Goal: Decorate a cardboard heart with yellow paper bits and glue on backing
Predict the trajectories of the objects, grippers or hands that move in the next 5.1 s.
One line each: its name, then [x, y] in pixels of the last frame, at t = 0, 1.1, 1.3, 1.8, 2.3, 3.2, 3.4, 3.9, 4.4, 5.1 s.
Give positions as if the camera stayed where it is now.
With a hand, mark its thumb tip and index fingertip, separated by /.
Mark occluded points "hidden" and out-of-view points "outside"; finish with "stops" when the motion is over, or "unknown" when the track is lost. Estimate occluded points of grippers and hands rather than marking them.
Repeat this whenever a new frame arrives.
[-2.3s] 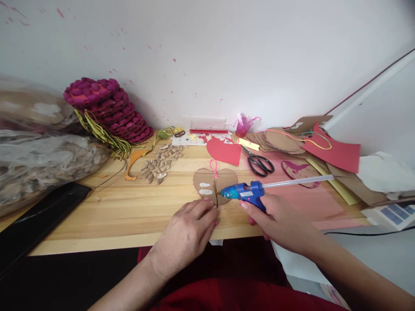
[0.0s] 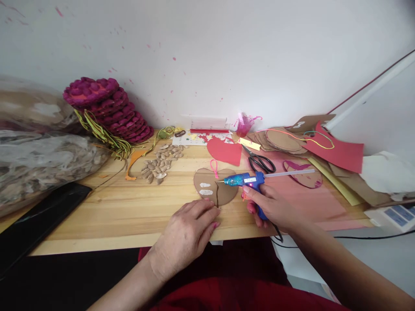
left hand: [213, 225]/[222, 214] [208, 204]/[216, 196] [211, 206]/[216, 197] [213, 210]/[216, 197] stops
right hand: [243, 187]/[248, 199] [246, 188]/[250, 198] [244, 189]/[250, 200] [245, 184]/[252, 198] [244, 182]/[249, 193] [243, 182]/[250, 193] [242, 184]/[248, 195] [243, 187]/[251, 199] [246, 190]/[254, 205] [247, 193]/[254, 205]

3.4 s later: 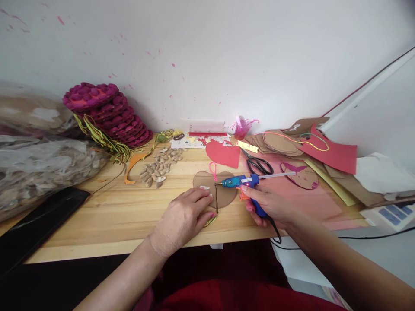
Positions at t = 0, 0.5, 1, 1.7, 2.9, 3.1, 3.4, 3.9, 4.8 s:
blue hot glue gun: [247, 182] [248, 185] [250, 188] [252, 190] [254, 200] [252, 199] [250, 189] [249, 189] [251, 184]
right hand: [241, 186]/[247, 197] [242, 189]/[250, 201] [245, 192]/[253, 207] [246, 195]/[253, 207] [249, 205]/[260, 221] [246, 205]/[255, 219] [244, 193]/[251, 207] [243, 193]/[251, 205] [245, 189]/[252, 200]

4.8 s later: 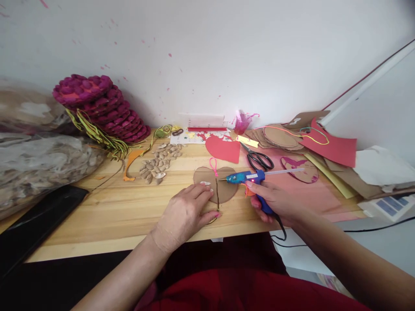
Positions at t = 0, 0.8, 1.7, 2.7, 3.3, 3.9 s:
blue hot glue gun: [252, 178] [253, 192] [253, 188] [251, 179] stops
right hand: [246, 183]/[253, 194] [247, 198]/[255, 211] [246, 193]/[254, 206] [244, 184]/[251, 196] [241, 182]/[248, 192] [245, 183]/[249, 194]

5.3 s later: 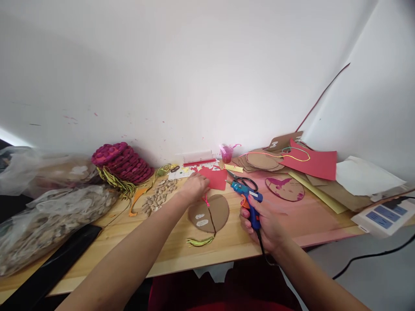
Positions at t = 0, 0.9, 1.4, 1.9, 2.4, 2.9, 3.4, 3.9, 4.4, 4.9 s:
blue hot glue gun: [248, 194] [247, 192] [248, 193] [245, 191] [246, 186] stops
red paper piece with curved edges: [213, 178] [206, 198] [211, 207] [208, 207] stops
left hand: [208, 188]/[207, 187] [204, 217]/[203, 221] [214, 233]/[214, 236] [214, 231]/[215, 234] [196, 226]/[195, 199] [197, 224]/[199, 200] [196, 225]/[198, 198] [197, 225]/[195, 197] [197, 222]/[195, 196] [197, 221]/[196, 196]
right hand: [247, 196]/[246, 206] [247, 196]/[246, 204] [246, 196]/[243, 201] [245, 196]/[242, 202] [245, 189]/[242, 193] [241, 189]/[236, 190] [242, 190]/[237, 194] [244, 191]/[237, 190] [243, 189]/[237, 189] [242, 190]/[239, 193]

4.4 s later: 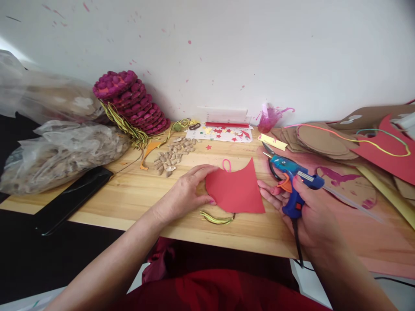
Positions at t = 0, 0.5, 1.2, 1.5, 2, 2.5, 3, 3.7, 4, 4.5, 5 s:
blue hot glue gun: [295, 173] [294, 172] [295, 172] [301, 173] [300, 172] [286, 151] [279, 148] [278, 149] [290, 149] [274, 167] [293, 162]
left hand: [216, 199]/[219, 168] [216, 198]/[221, 168] [213, 197]/[224, 189] stops
right hand: [292, 177]/[281, 173] [291, 177]/[282, 179] [293, 177]/[282, 178] [302, 177]/[288, 176] [301, 177]/[286, 178] [276, 152]/[271, 152] [270, 149]/[268, 152] [268, 151]/[267, 152] [283, 150]/[278, 156] [270, 168]/[262, 171] [291, 165]/[288, 165]

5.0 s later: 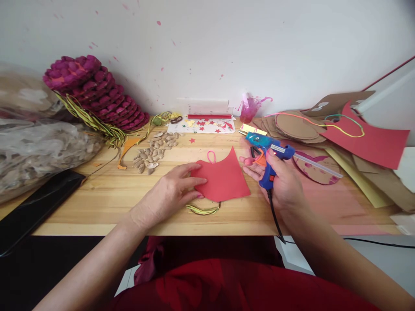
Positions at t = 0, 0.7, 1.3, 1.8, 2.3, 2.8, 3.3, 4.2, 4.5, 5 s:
left hand: [200, 192]/[207, 182] [203, 194]/[208, 179] [204, 194]/[208, 180] [196, 190]/[202, 177] [192, 180]/[196, 165] [197, 183]/[200, 163] [196, 182]/[199, 163] [195, 175]/[200, 162] [204, 179]/[214, 170] [215, 193]/[222, 175]
right hand: [268, 150]/[266, 151] [268, 151]/[263, 149] stops

